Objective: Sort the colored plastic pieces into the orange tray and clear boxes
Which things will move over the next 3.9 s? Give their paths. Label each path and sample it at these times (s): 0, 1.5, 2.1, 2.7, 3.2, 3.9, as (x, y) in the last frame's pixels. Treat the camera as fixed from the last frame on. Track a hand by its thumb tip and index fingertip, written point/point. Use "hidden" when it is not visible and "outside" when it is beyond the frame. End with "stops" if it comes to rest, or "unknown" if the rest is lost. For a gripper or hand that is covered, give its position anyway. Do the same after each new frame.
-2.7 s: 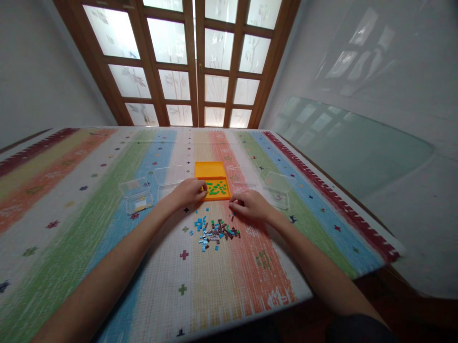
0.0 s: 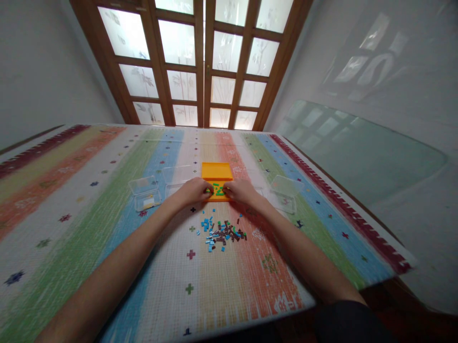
left hand: (208, 194)/(211, 197) (208, 193)/(211, 195) (210, 193)/(212, 195) (213, 219)/(216, 222) (213, 222)/(219, 228) (213, 224)/(220, 229)
right hand: (226, 190)/(226, 193) (227, 188)/(225, 189) (230, 190)/(226, 187) (229, 221)/(227, 223) (231, 225)/(232, 227) (238, 227)/(236, 229)

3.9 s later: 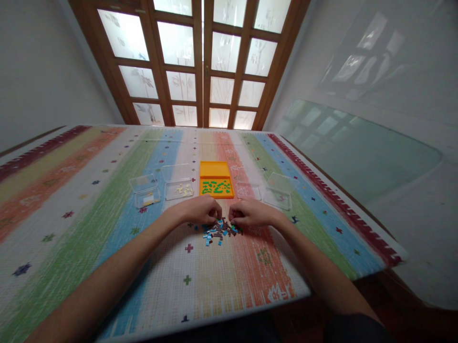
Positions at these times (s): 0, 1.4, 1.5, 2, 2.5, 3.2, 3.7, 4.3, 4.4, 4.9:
left hand: (211, 220)/(217, 225) (214, 213)/(216, 219) (213, 211)/(216, 216) (210, 190)/(214, 193) (211, 189)/(214, 191) (213, 185)/(214, 186) (208, 187)/(211, 187) (211, 186)/(213, 185) (213, 185)/(213, 185) (215, 186)/(214, 187)
right hand: (235, 222)/(233, 225) (226, 192)/(223, 194) (227, 192)/(223, 194) (225, 192)/(225, 195) (222, 187)/(219, 190) (216, 184)/(215, 189) (224, 188)/(221, 190) (221, 184)/(218, 189) (218, 183)/(216, 189) (217, 187)/(217, 189)

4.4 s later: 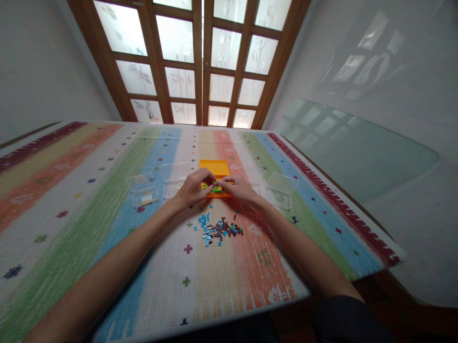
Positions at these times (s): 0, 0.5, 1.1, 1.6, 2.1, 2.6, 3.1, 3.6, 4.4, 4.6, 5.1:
left hand: (213, 184)/(213, 184) (215, 185)/(214, 186) (217, 189)/(218, 186) (213, 178)/(215, 175) (204, 181)/(210, 181) (194, 228)/(198, 227) (212, 222)/(217, 220) (214, 237)/(224, 226) (211, 234)/(214, 230) (212, 242)/(223, 226) (216, 259)/(230, 229)
right hand: (218, 183)/(216, 189) (217, 187)/(217, 189) (218, 192)/(216, 193) (222, 188)/(220, 189) (229, 184)/(223, 184) (233, 207)/(232, 210) (239, 225)/(234, 228) (237, 226)/(232, 231) (236, 230)/(232, 231) (236, 229)/(232, 232) (241, 230)/(237, 231)

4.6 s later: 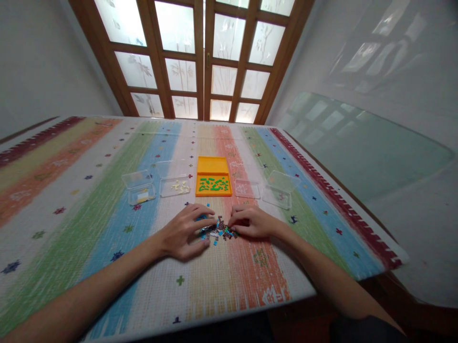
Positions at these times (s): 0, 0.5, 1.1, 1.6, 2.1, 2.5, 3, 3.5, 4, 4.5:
left hand: (208, 242)/(219, 226) (212, 259)/(226, 229) (211, 263)/(228, 233) (212, 262)/(229, 230) (213, 256)/(227, 225) (209, 234)/(218, 218) (206, 229)/(215, 218) stops

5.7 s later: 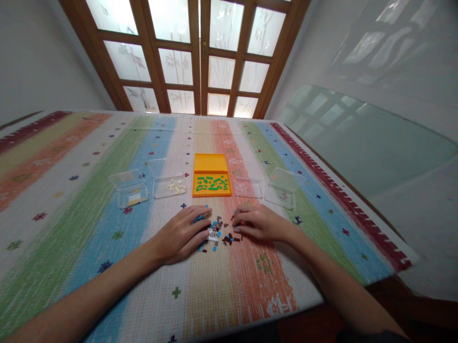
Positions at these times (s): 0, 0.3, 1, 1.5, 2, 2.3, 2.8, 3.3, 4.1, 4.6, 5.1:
left hand: (205, 234)/(214, 225) (206, 233)/(214, 225) (205, 233)/(214, 225) (206, 233)/(212, 227) (207, 234)/(213, 227) (206, 233)/(212, 227) (206, 234)/(212, 227) (207, 233)/(212, 227) (207, 233)/(212, 228) (190, 215)/(198, 213) (194, 217)/(198, 217)
right hand: (236, 230)/(233, 231) (237, 230)/(235, 232) (239, 230)/(235, 230) (242, 228)/(235, 224) (245, 225)/(238, 222) (241, 197)/(233, 194) (219, 186)/(215, 183) (217, 182)/(213, 178) (222, 178)/(217, 177) (222, 180)/(218, 179) (241, 199)/(234, 200)

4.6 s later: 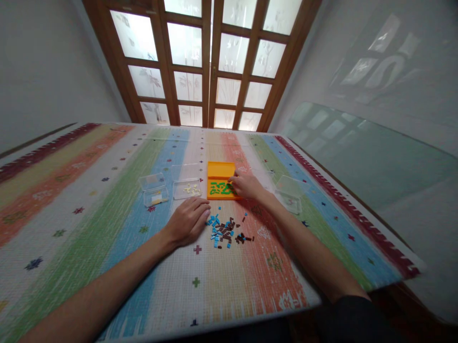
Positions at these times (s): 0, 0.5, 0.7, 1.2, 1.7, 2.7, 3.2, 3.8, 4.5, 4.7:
clear plastic box with hinged lid: (255, 179) (255, 179) (255, 179) (255, 179) (262, 184) (226, 193) (223, 186) (217, 187) (229, 200) (227, 195)
small brown plastic piece: (243, 219) (243, 219) (243, 219) (243, 219) (243, 219) hidden hidden (241, 217) (230, 208) (228, 207)
left hand: (208, 213)/(214, 212) (210, 216)/(213, 217) (209, 214)/(212, 214) (209, 214)/(214, 213) (209, 214)/(215, 214) (214, 218)/(208, 188) (209, 211)/(201, 184) (210, 209)/(201, 184) (215, 223)/(214, 196) (212, 216)/(208, 190)
right hand: (232, 185)/(229, 184) (251, 202)/(245, 204) (262, 200)/(253, 202) (261, 201)/(259, 201) (260, 201)/(258, 204) (235, 210)/(227, 211) (242, 207)/(232, 206) (244, 218)/(242, 222) (235, 205)/(230, 207) (242, 200)/(240, 203)

